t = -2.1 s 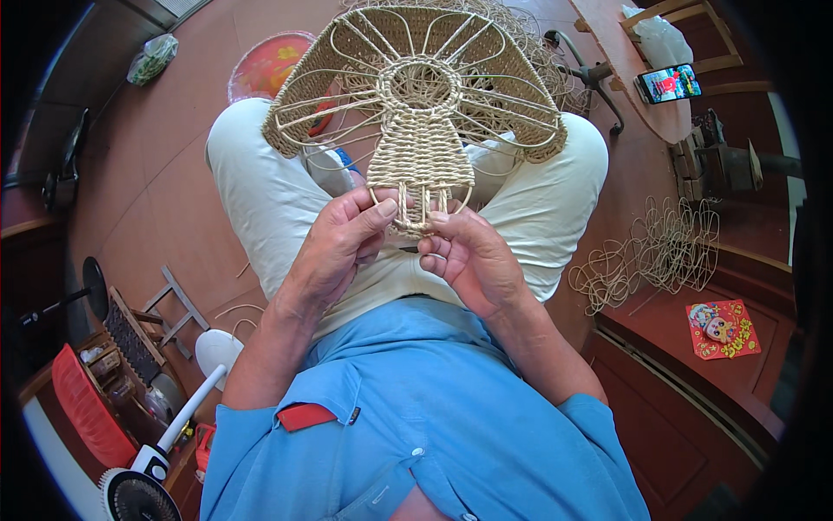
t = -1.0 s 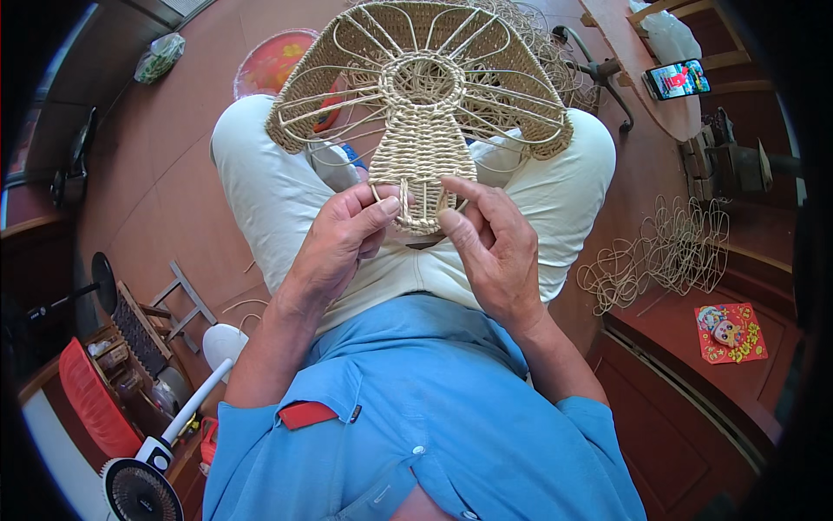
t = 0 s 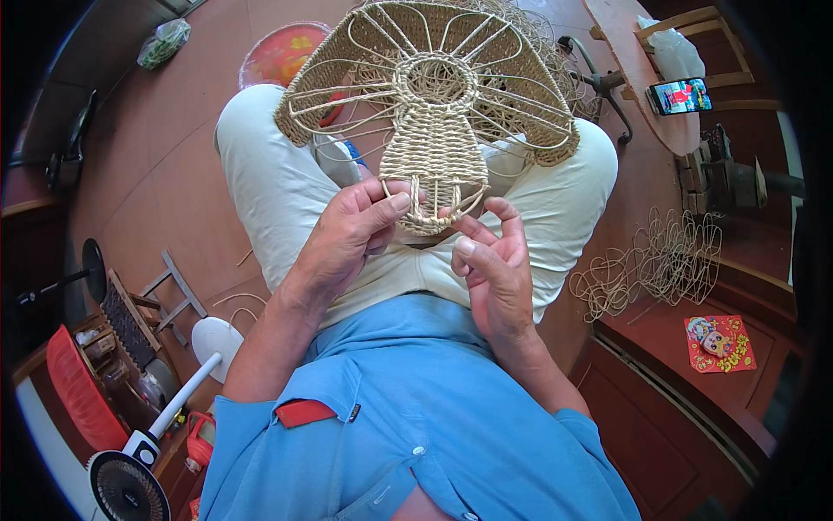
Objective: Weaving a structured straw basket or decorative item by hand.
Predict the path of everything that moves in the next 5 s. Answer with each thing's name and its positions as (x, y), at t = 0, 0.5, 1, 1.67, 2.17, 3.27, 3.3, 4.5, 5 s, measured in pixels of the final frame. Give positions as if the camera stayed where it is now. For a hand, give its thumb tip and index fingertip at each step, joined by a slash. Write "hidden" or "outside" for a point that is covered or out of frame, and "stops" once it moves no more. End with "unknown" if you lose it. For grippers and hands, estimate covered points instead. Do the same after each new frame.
straw weaving strand: (449, 223) (454, 216) (485, 236) (452, 252) (474, 205) (375, 213) (387, 212) (427, 214) (428, 195)
left hand: (403, 194)/(417, 193) (405, 195)/(418, 195) (405, 194)/(418, 198) (402, 199)/(413, 202) (401, 200)/(408, 202) (398, 207)/(380, 188) (409, 211)/(395, 188) (423, 221)/(426, 210) (422, 202)/(429, 191)
right hand: (463, 243)/(483, 193) (461, 217)/(449, 205) (465, 240)/(465, 232) (467, 212)/(453, 214) (466, 208)/(457, 203) (457, 219)/(451, 206) (457, 219)/(451, 205) (446, 213)/(438, 196) (439, 213)/(441, 189)

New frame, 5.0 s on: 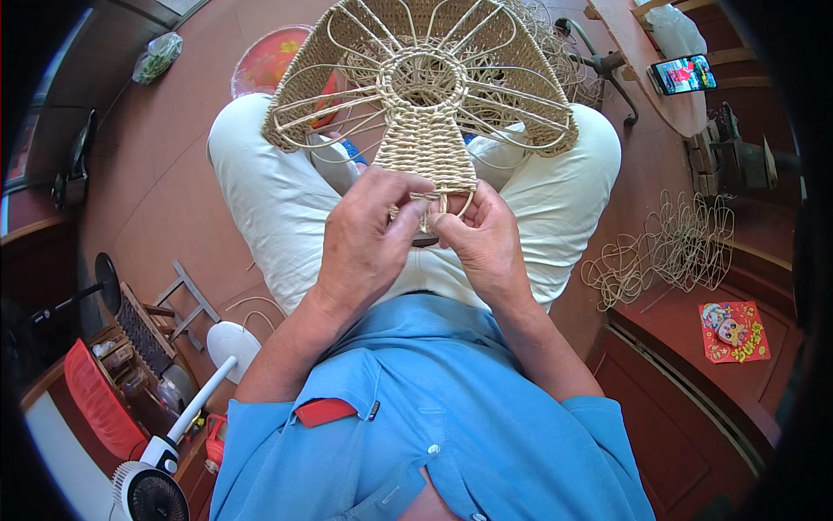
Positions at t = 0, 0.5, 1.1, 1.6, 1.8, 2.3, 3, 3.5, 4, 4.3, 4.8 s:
straw weaving strand: (422, 197) (389, 211) (418, 218) (409, 220) (407, 222) (380, 234) (391, 216) (292, 241) (290, 222) (309, 227) (318, 223)
left hand: (416, 204)/(422, 192) (381, 217)/(386, 204) (404, 221)/(412, 207) (402, 231)/(403, 223) (400, 229)/(400, 223) (380, 237)/(377, 230) (391, 214)/(384, 208) (393, 217)/(389, 211) (379, 211)/(378, 204) (380, 221)/(381, 226) (377, 215)/(390, 208)
right hand: (434, 214)/(436, 188) (436, 210)/(441, 189) (442, 210)/(431, 192) (435, 208)/(442, 190) (434, 207)/(448, 185) (418, 220)/(423, 200) (418, 223)/(421, 199) (424, 233)/(429, 199) stops

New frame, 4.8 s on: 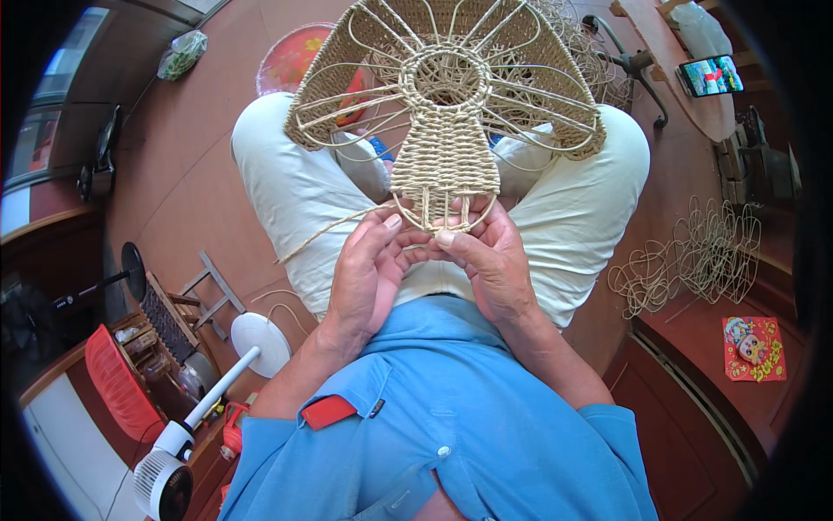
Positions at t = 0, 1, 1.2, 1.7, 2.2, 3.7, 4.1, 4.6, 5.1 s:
straw weaving strand: (338, 223) (354, 235) (323, 156) (330, 151) (327, 146) (321, 213) (328, 209) (335, 218) (338, 212)
left hand: (398, 216)/(411, 209) (427, 220)/(427, 210) (429, 217)/(425, 212) (416, 218)/(427, 205) (414, 223)/(419, 201) (416, 209)/(413, 208) (449, 221)/(425, 219) (445, 226)/(444, 217) (444, 247)/(447, 217)
right hand: (447, 231)/(452, 197) (446, 232)/(453, 209) (444, 235)/(449, 209) (444, 235)/(444, 203) (443, 233)/(446, 203) (444, 231)/(434, 218) (441, 227)/(429, 213) (438, 234)/(429, 224) (459, 239)/(453, 207)

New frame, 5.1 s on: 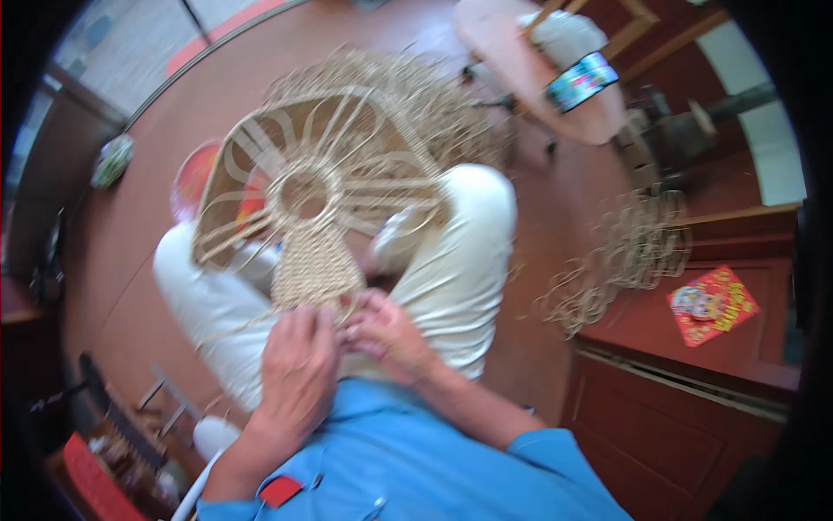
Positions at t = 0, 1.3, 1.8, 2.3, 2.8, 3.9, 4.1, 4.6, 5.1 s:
straw weaving strand: (241, 327) (237, 313) (233, 321) (240, 321) (234, 307) (232, 312) (236, 311) (236, 313) (235, 318)
left hand: (333, 340)/(329, 315) (340, 326)/(325, 311) (335, 336)/(320, 319) (341, 334)/(334, 321) (347, 332)/(339, 304) (353, 320)/(345, 309) (356, 318)/(347, 311) (346, 307)/(339, 308) (347, 326)/(347, 322)
right hand: (349, 328)/(342, 301) (358, 306)/(343, 289) (373, 305)/(351, 289) (378, 303)/(359, 291) (388, 275)/(383, 271) (384, 276)/(387, 264) (381, 265)/(385, 255) (373, 265)/(372, 255) (358, 327)/(343, 294)

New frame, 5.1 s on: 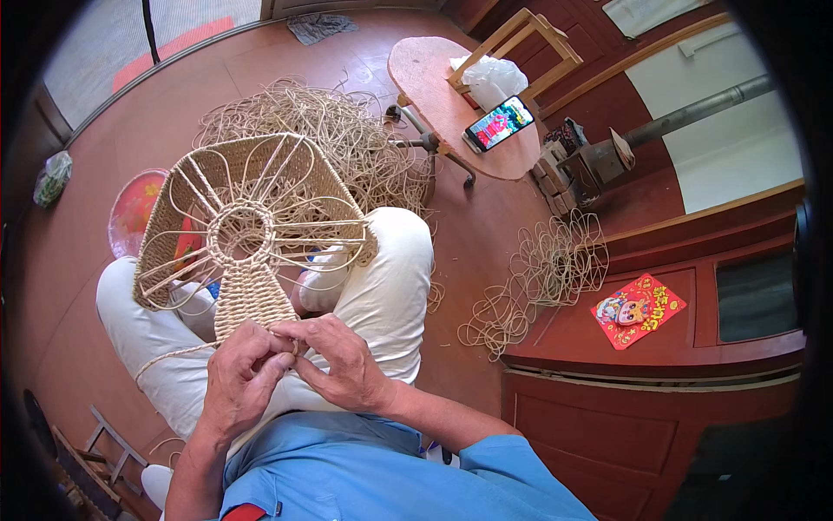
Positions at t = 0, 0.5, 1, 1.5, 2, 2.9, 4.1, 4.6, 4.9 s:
straw weaving strand: (180, 352) (174, 344) (180, 352) (173, 328) (198, 360) (336, 311) (380, 342) (371, 351) (372, 351)
left hand: (284, 358)/(284, 354) (270, 348)/(273, 339) (302, 371)/(305, 354) (295, 369)/(298, 343) (301, 372)/(305, 352) (300, 378)/(299, 368) (281, 373)/(283, 367) (255, 381)/(243, 367) (280, 366)/(268, 348)
right hand: (294, 359)/(279, 327) (306, 357)/(298, 342) (332, 355)/(335, 348) (316, 334)/(313, 311) (396, 285)/(403, 277) (380, 277)/(384, 254) (303, 360)/(300, 360) (300, 360)/(295, 368) (301, 361)/(296, 367)

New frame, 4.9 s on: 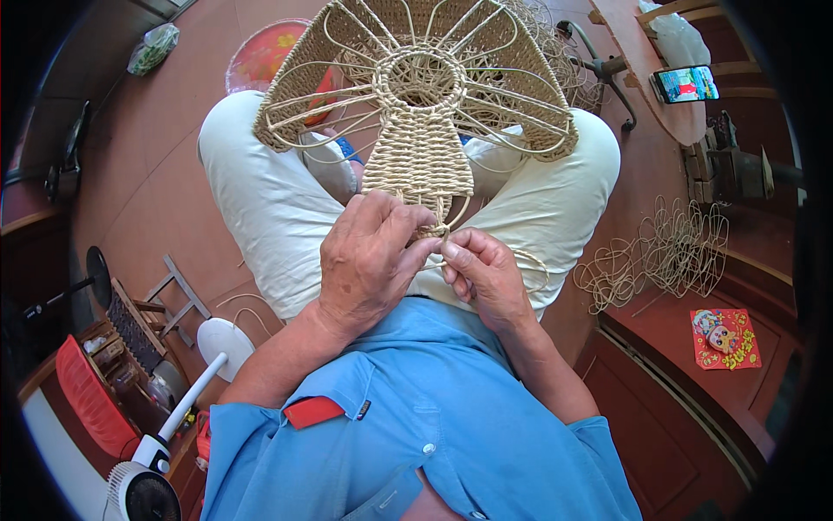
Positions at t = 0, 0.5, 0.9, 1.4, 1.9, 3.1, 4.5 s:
straw weaving strand: (531, 258) (528, 256) (524, 259) (436, 270) (436, 279) (439, 267) (516, 297)
left hand: (426, 244)/(423, 219) (427, 241)/(421, 229) (418, 241)/(423, 226) (434, 208)/(442, 190) (434, 198)/(446, 181) (428, 194)/(436, 166) (432, 226)/(440, 222)
right hand: (449, 244)/(438, 249) (449, 251)/(438, 246) (439, 236)/(434, 242) (476, 229)/(478, 208) (460, 221)/(464, 212) (453, 202)/(465, 208) (609, 238)/(607, 239)

